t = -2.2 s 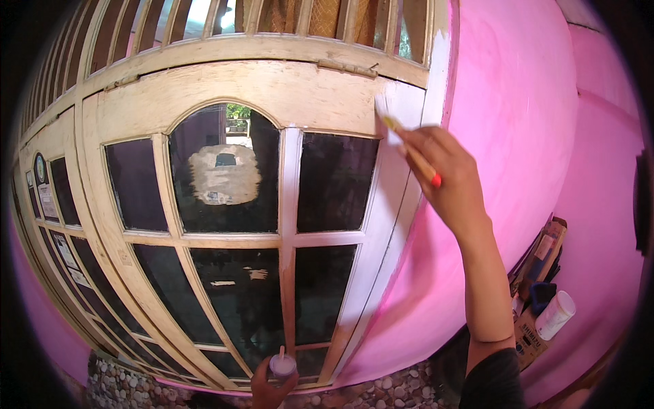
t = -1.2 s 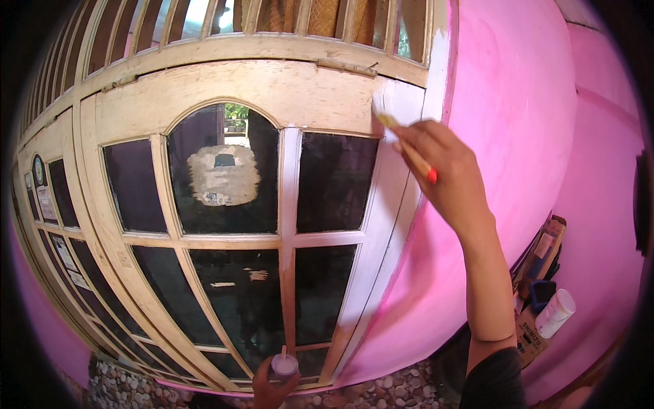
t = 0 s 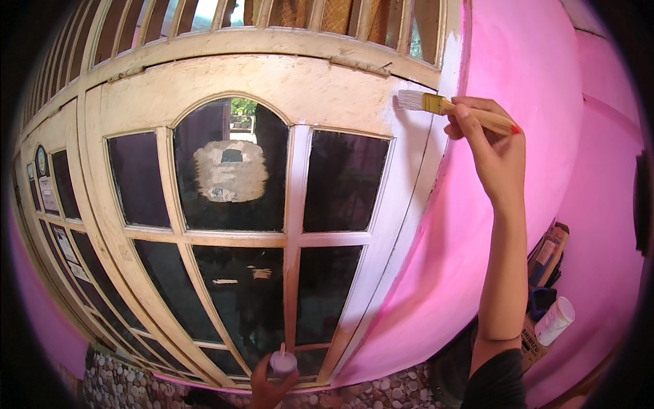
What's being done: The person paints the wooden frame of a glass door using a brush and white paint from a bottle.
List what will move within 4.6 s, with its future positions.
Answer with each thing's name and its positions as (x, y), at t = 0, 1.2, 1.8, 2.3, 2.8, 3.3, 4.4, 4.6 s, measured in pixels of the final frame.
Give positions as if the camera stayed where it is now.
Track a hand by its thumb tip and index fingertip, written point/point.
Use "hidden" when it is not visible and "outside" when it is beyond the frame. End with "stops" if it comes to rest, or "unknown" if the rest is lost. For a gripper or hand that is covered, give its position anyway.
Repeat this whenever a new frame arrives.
wooden paintbrush with red tip: (457, 109) (312, 328) (327, 332) (329, 330) (331, 332) (335, 328) (415, 127) (434, 130)
small paint bottle with stir stick: (282, 365) (289, 356) (289, 355) (290, 355) (292, 350) (294, 351) (285, 360) (283, 360)
left hand: (298, 373)/(274, 351) (303, 367)/(280, 342) (304, 366)/(281, 342) (305, 366)/(281, 343) (306, 361)/(281, 336) (307, 361)/(281, 337) (301, 368)/(277, 348) (299, 369)/(276, 349)
right hand: (456, 109)/(451, 106) (305, 331)/(307, 328) (333, 322)/(330, 325) (333, 321)/(330, 324) (345, 317)/(337, 326) (349, 316)/(340, 324) (422, 121)/(418, 120) (439, 129)/(434, 125)

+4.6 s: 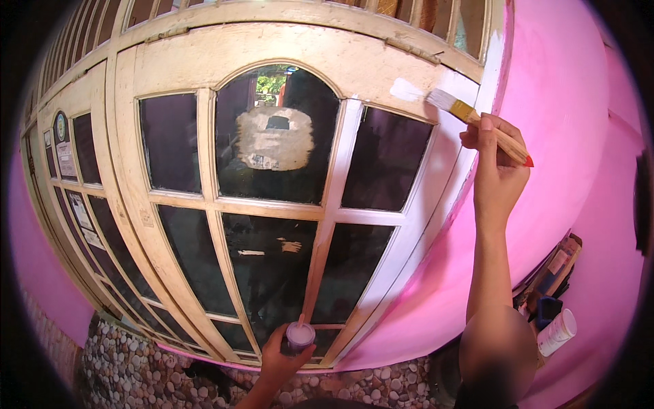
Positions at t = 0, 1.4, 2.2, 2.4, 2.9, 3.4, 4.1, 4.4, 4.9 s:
wooden paintbrush with red tip: (478, 122) (452, 119) (481, 116) (469, 101) (482, 107) (489, 103) (460, 96) (502, 109) (493, 89)
right hand: (483, 121)/(478, 117) (453, 120)/(451, 116) (484, 114)/(481, 111) (474, 101)/(469, 98) (486, 105)/(480, 103) (491, 99)/(485, 98) (468, 95)/(463, 93) (506, 106)/(500, 105) (496, 88)/(488, 89)

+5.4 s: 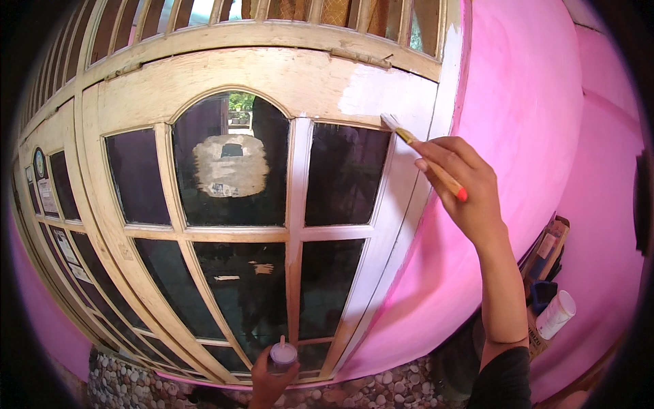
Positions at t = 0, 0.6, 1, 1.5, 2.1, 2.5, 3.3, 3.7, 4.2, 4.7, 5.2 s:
wooden paintbrush with red tip: (421, 152) (435, 126) (435, 145) (440, 134) (428, 102) (433, 114) (453, 124) (452, 101) (441, 118) (440, 120) (455, 126)
right hand: (424, 161)/(423, 142) (435, 142)/(436, 120) (433, 153)/(434, 132) (436, 144)/(434, 122) (427, 115)/(426, 96) (431, 133)/(427, 112) (454, 126)/(448, 124) (450, 106)/(445, 105) (446, 119)/(439, 116) (442, 120)/(437, 114) (452, 127)/(450, 123)

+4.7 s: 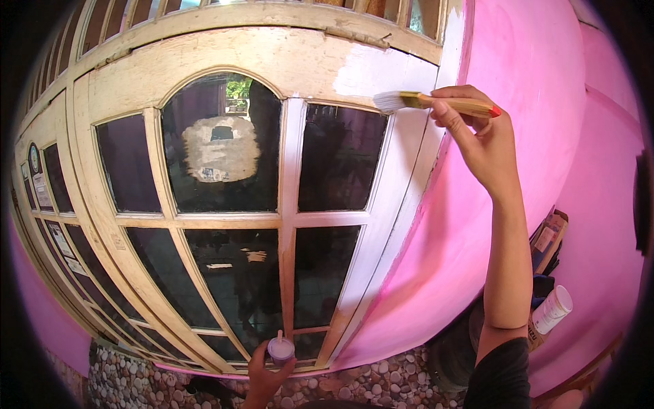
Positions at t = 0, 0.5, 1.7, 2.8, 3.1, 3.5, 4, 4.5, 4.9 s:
wooden paintbrush with red tip: (435, 102) (451, 109) (407, 112) (448, 125) (450, 108) (444, 105) (427, 79) (408, 231) (375, 301)
small paint bottle with stir stick: (280, 352) (280, 351) (281, 351) (278, 351) (278, 351) (278, 352) (277, 353) (278, 353) (294, 348)
left hand: (295, 362)/(273, 343) (294, 360)/(273, 342) (295, 360)/(273, 340) (292, 360)/(270, 342) (293, 361)/(270, 342) (291, 360)/(270, 343) (292, 362)/(270, 344) (294, 362)/(273, 343) (307, 357)/(286, 337)
right hand: (437, 102)/(432, 96) (449, 110)/(446, 106) (410, 112)/(407, 111) (446, 124)/(443, 121) (455, 110)/(451, 106) (454, 103)/(445, 98) (429, 85)/(424, 77) (428, 232)/(423, 228) (385, 303)/(378, 294)

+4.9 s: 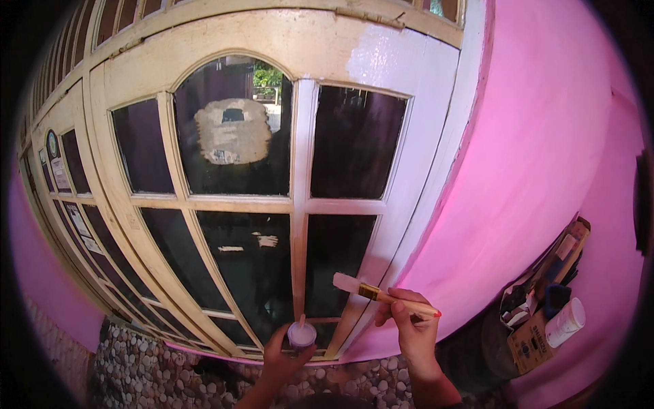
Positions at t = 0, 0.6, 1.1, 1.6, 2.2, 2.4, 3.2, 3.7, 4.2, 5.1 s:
wooden paintbrush with red tip: (386, 298) (386, 325) (350, 336) (343, 335) (359, 324) (366, 316) (405, 262) (401, 138) (379, 126) (372, 132)
small paint bottle with stir stick: (300, 337) (316, 333) (314, 335) (312, 335) (313, 335) (316, 334) (319, 339) (296, 336) (287, 332) (288, 333)
left hand: (313, 348)/(294, 326) (329, 346)/(308, 319) (327, 348)/(311, 321) (327, 349)/(304, 320) (327, 346)/(304, 320) (330, 347)/(307, 320) (335, 348)/(309, 326) (313, 348)/(290, 324) (299, 340)/(279, 317) (301, 344)/(279, 318)
right hand: (396, 301)/(390, 291) (391, 328)/(393, 322) (349, 339)/(349, 330) (345, 339)/(344, 330) (357, 329)/(358, 321) (372, 312)/(371, 309) (423, 262)/(412, 254) (410, 151)/(412, 135) (377, 139)/(387, 124) (372, 146)/(382, 130)

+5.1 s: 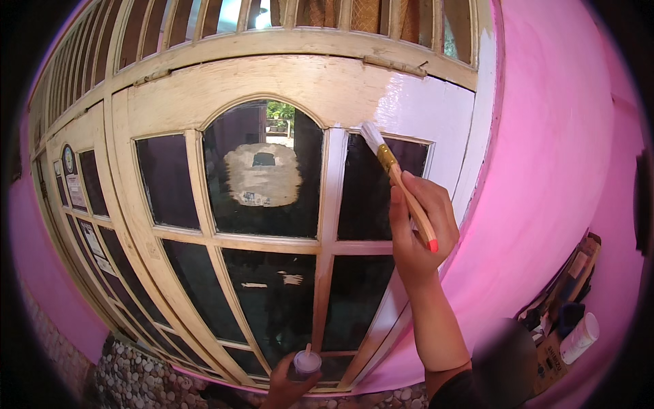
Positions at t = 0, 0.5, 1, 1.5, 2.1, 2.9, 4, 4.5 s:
wooden paintbrush with red tip: (398, 179) (409, 178) (413, 183) (415, 181) (436, 181) (421, 183) (354, 345) (338, 349)
right hand: (397, 192)/(406, 177) (406, 194)/(416, 180) (411, 198)/(422, 183) (414, 195)/(425, 181) (430, 194)/(439, 179) (421, 196)/(430, 182) (359, 345)/(358, 336) (336, 352)/(335, 344)

